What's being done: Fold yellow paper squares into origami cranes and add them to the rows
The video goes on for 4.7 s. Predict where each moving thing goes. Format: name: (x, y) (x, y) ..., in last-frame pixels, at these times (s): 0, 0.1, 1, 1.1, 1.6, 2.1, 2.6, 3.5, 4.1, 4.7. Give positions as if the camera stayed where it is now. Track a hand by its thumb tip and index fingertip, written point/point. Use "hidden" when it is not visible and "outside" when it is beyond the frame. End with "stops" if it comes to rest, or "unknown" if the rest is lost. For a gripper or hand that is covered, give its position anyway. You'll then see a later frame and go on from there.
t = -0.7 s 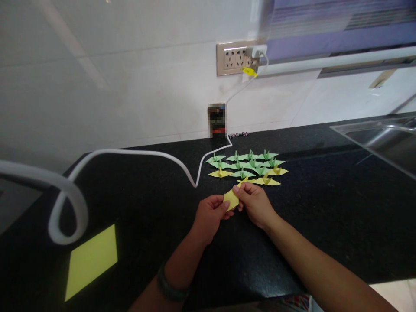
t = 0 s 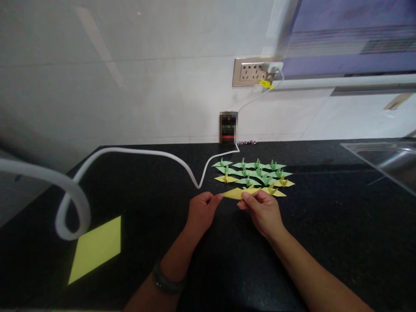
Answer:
partly folded yellow paper crane: (239, 193) (238, 194) (226, 200) (226, 200) (226, 197) (233, 200) (230, 196) (232, 197) (230, 194) (229, 200)
left hand: (221, 196)/(218, 208) (218, 191)/(225, 201) (232, 205)/(234, 201) (232, 205)/(235, 200) (227, 196)/(233, 197) (233, 203)/(240, 202) (229, 198)/(238, 192) (237, 204)/(241, 193) (234, 202)/(235, 193) (235, 203)/(236, 194)
right hand: (245, 195)/(244, 199) (243, 200)/(240, 197) (236, 201)/(230, 200) (236, 200)/(231, 200) (236, 191)/(233, 197) (242, 194)/(237, 199) (241, 196)/(237, 184) (242, 199)/(236, 192) (243, 200)/(239, 201) (239, 209)/(230, 204)

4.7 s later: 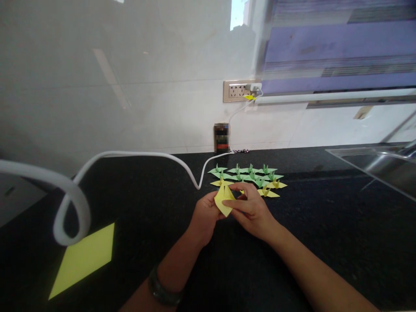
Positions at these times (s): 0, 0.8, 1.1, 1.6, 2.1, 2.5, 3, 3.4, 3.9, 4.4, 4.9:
partly folded yellow paper crane: (224, 199) (225, 199) (225, 201) (227, 199) (228, 203) (229, 201) (222, 199) (228, 202) (225, 203) (232, 204) (227, 203)
left hand: (229, 201)/(230, 195) (230, 203)/(233, 193) (229, 202)/(231, 191) (221, 195)/(231, 197) (224, 196)/(231, 196) (224, 199)/(230, 200) (216, 195)/(221, 200) (222, 199)/(228, 200) (221, 198)/(225, 197) (232, 207)/(236, 203) (227, 204)/(231, 203)
right hand: (234, 208)/(224, 203) (229, 211)/(219, 201) (230, 212)/(225, 212) (232, 206)/(224, 198) (239, 193)/(238, 188) (225, 208)/(224, 216) (221, 219)/(223, 220) (227, 205)/(227, 212) (228, 202)/(230, 203) (235, 204)/(233, 200) (230, 206)/(229, 201)

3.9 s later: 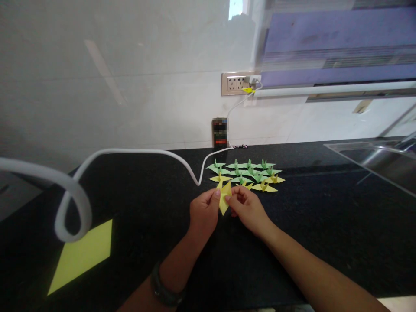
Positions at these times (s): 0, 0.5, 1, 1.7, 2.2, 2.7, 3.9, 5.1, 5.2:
partly folded yellow paper crane: (224, 198) (231, 198) (226, 198) (228, 202) (229, 210) (219, 197) (224, 194) (225, 202) (225, 202)
left hand: (220, 193)/(224, 192) (231, 202)/(235, 197) (226, 198)/(230, 198) (226, 196)/(232, 199) (230, 199)/(230, 200) (215, 188)/(213, 190) (222, 191)/(221, 187) (224, 193)/(229, 195) (224, 193)/(228, 196)
right hand: (227, 197)/(229, 198) (234, 199)/(231, 194) (229, 201)/(228, 196) (230, 192)/(230, 197) (228, 200)/(231, 206) (223, 212)/(231, 209) (232, 192)/(230, 192) (231, 194)/(228, 195) (230, 194)/(228, 195)

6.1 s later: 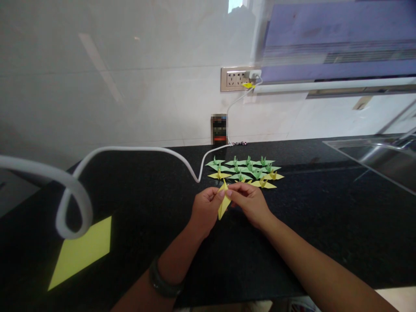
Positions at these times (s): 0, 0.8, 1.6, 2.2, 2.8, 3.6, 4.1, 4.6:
partly folded yellow paper crane: (224, 200) (229, 203) (228, 201) (229, 204) (228, 204) (230, 194) stops
left hand: (226, 191)/(226, 196) (228, 197)/(230, 204) (228, 197)/(229, 204) (230, 198)/(230, 206) (231, 199)/(230, 202) (232, 199)/(225, 188) (228, 199)/(224, 186) (228, 197)/(225, 188)
right hand: (228, 193)/(226, 191) (232, 192)/(230, 187) (235, 185)/(230, 186) (231, 190)/(231, 196) (228, 194)/(233, 199) (229, 193)/(229, 195) (229, 196)/(227, 196) (230, 191)/(227, 189)

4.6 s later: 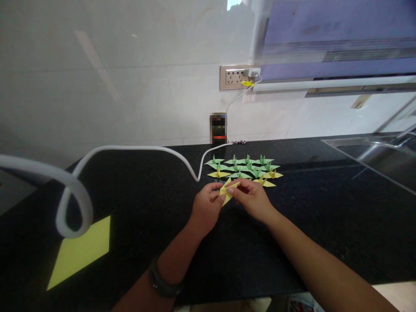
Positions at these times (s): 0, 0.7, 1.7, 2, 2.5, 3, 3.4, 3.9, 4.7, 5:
left hand: (228, 195)/(225, 187) (223, 191)/(225, 193) (228, 193)/(226, 192) (226, 192)/(225, 191) (226, 192)/(224, 190) (228, 195)/(228, 198) (228, 191)/(228, 195) (224, 189)/(226, 195) (229, 195)/(232, 205) (225, 191)/(227, 203)
right hand: (230, 190)/(226, 188) (228, 190)/(231, 184) (229, 189)/(231, 190) (229, 189)/(232, 192) (227, 190)/(229, 195) (226, 192)/(231, 197) (231, 187)/(236, 196) (228, 193)/(229, 178) (238, 180)/(230, 184) (241, 176)/(238, 190)

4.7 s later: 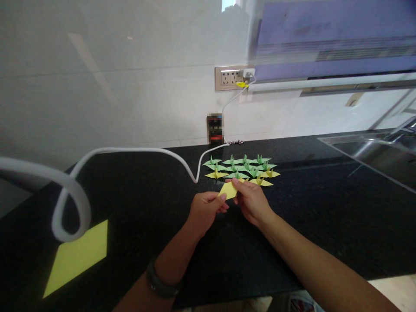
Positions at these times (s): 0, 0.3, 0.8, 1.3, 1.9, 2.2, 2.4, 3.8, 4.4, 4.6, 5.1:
partly folded yellow paper crane: (228, 191) (226, 189) (215, 187) (214, 185) (215, 190) (215, 192) (215, 192) (218, 194) (216, 191) stops
left hand: (226, 195)/(230, 205) (222, 191)/(225, 203) (205, 181)/(203, 190) (210, 183)/(212, 187) (213, 184)/(215, 189) (217, 186)/(218, 191) (216, 185)/(218, 191) (222, 189)/(222, 195) (225, 196)/(222, 192) (225, 196)/(221, 191) (223, 195)/(220, 188)
right hand: (234, 180)/(227, 183) (237, 176)/(235, 189) (228, 189)/(231, 197) (227, 187)/(227, 194) (223, 199)/(218, 189) (222, 200)/(218, 198) (223, 200)/(218, 198) (224, 198)/(225, 200) (225, 194)/(225, 197) stops

